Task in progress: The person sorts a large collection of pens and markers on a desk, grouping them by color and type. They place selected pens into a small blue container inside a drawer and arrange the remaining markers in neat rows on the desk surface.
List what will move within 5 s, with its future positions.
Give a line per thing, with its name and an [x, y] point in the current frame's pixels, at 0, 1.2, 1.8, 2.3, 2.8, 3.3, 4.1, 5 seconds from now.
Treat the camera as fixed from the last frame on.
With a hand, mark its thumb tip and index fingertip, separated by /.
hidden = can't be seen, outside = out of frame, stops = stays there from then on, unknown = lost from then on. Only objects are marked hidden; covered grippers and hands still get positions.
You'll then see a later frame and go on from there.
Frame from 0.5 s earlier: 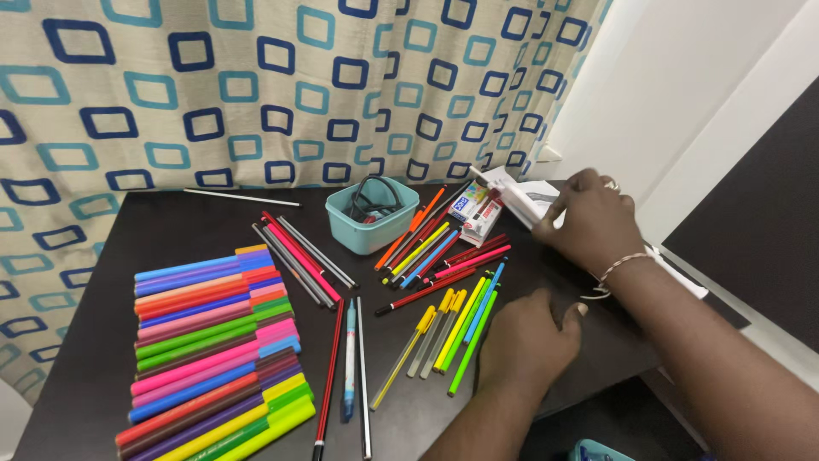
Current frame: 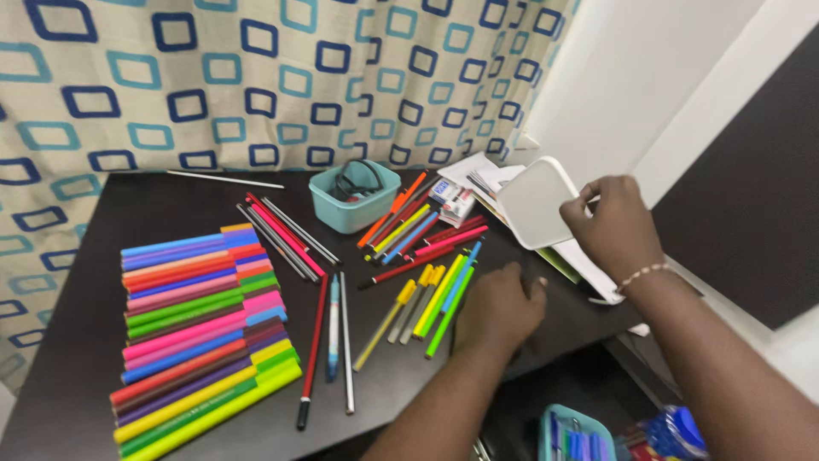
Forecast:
white plastic lid: [537, 202] [512, 261] stops
bunch of yellow-capped pens: [398, 315] [398, 315] hidden hidden hidden [435, 258] [622, 360] [577, 422]
left hand: [540, 280]/[518, 285] [409, 298]/[394, 269] [404, 266]/[396, 252] [415, 252]/[410, 245] [416, 262]/[414, 257] [435, 259]/[423, 248] [628, 349]/[628, 355] [571, 438]/[571, 423]
right hand: [567, 209]/[583, 203] [483, 298]/[488, 290] [480, 294]/[483, 293] [479, 293]/[485, 293] [480, 293]/[484, 294] [481, 295]/[485, 294] [623, 399]/[610, 392] [583, 445]/[586, 454]

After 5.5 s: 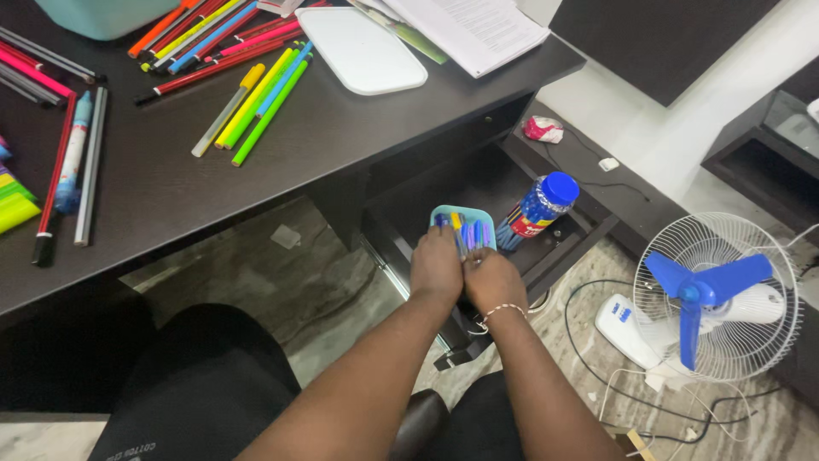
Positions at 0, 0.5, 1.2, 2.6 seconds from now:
left hand: [456, 255]/[450, 234] [449, 243]/[442, 231] [453, 251]/[453, 240] [239, 83]/[222, 62]
right hand: [468, 259]/[470, 259] [467, 255]/[474, 262] [463, 260]/[468, 256] [301, 76]/[312, 82]

